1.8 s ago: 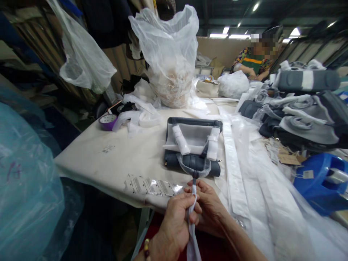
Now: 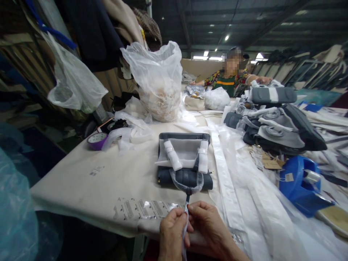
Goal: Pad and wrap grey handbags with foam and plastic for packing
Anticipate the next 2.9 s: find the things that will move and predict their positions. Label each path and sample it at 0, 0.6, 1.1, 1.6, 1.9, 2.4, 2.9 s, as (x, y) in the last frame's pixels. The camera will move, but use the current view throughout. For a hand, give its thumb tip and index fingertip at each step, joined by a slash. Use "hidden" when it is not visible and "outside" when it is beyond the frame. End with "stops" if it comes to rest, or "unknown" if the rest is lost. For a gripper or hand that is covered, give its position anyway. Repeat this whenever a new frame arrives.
grey handbag with foam-padded straps: (184, 162) (187, 161) (189, 161) (187, 161) (186, 162) (173, 164) (168, 181)

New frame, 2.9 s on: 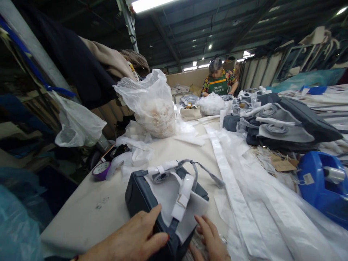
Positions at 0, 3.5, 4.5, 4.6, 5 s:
grey handbag with foam-padded straps: (166, 210) (186, 202) stops
left hand: (159, 236)/(164, 218) (156, 233)/(154, 212) (160, 210)/(161, 210) (160, 210)/(164, 208) (161, 209)/(164, 200)
right hand: (194, 244)/(194, 217) (225, 218)/(219, 203) (211, 204)/(206, 206) (211, 204)/(206, 206) (209, 201)/(204, 202)

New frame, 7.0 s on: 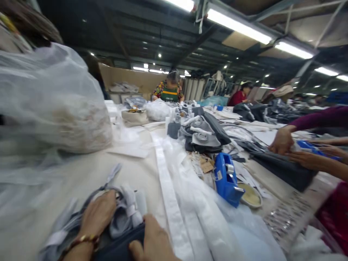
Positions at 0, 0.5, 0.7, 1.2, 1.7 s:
grey handbag with foam-padded straps: (106, 236) (108, 220) (108, 214) (108, 213) (107, 209)
right hand: (134, 246)/(140, 225) (228, 203)/(227, 193) unknown

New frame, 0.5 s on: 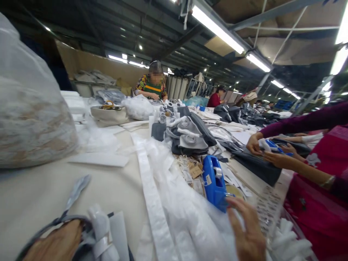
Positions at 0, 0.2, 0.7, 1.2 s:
grey handbag with foam-padded straps: outside outside outside (58, 257)

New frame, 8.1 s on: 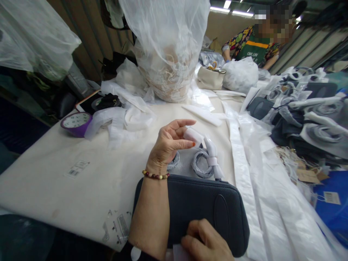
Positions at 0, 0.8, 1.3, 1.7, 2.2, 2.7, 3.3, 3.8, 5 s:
translucent plastic wrapping strip: (194, 138) (189, 187) (189, 196) (189, 196) (188, 191) (189, 194) (188, 206) (185, 217) (184, 242)
left hand: (195, 145)/(194, 123) (188, 215)/(183, 182) (190, 234)/(188, 215) (182, 216)/(195, 203) (184, 164)/(185, 165) (184, 163)/(184, 162) (183, 182)/(191, 177) (187, 228)/(194, 201) (187, 252)/(193, 198)
right hand: (193, 234)/(184, 238) (182, 217)/(173, 204) (194, 236)/(180, 226) (196, 234)/(187, 240) (191, 233)/(186, 233) (197, 231)/(188, 235) (196, 238)/(188, 252) outside outside

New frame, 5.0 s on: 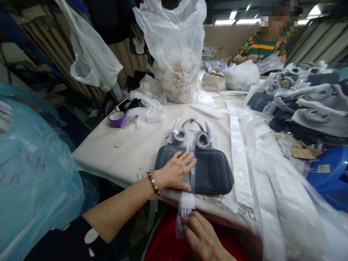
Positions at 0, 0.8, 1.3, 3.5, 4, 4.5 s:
translucent plastic wrapping strip: (188, 181) (191, 165) (190, 163) hidden (193, 161) (195, 161)
piece of clear tape: hidden hidden hidden outside (254, 176) (187, 159)
left hand: (191, 192)/(195, 161) (189, 182)/(195, 160) (179, 179)/(194, 154) unknown
right hand: (188, 234)/(180, 235) (195, 167)/(193, 175) (195, 164)/(192, 170) outside (234, 178)/(242, 185) (195, 155)/(194, 160)

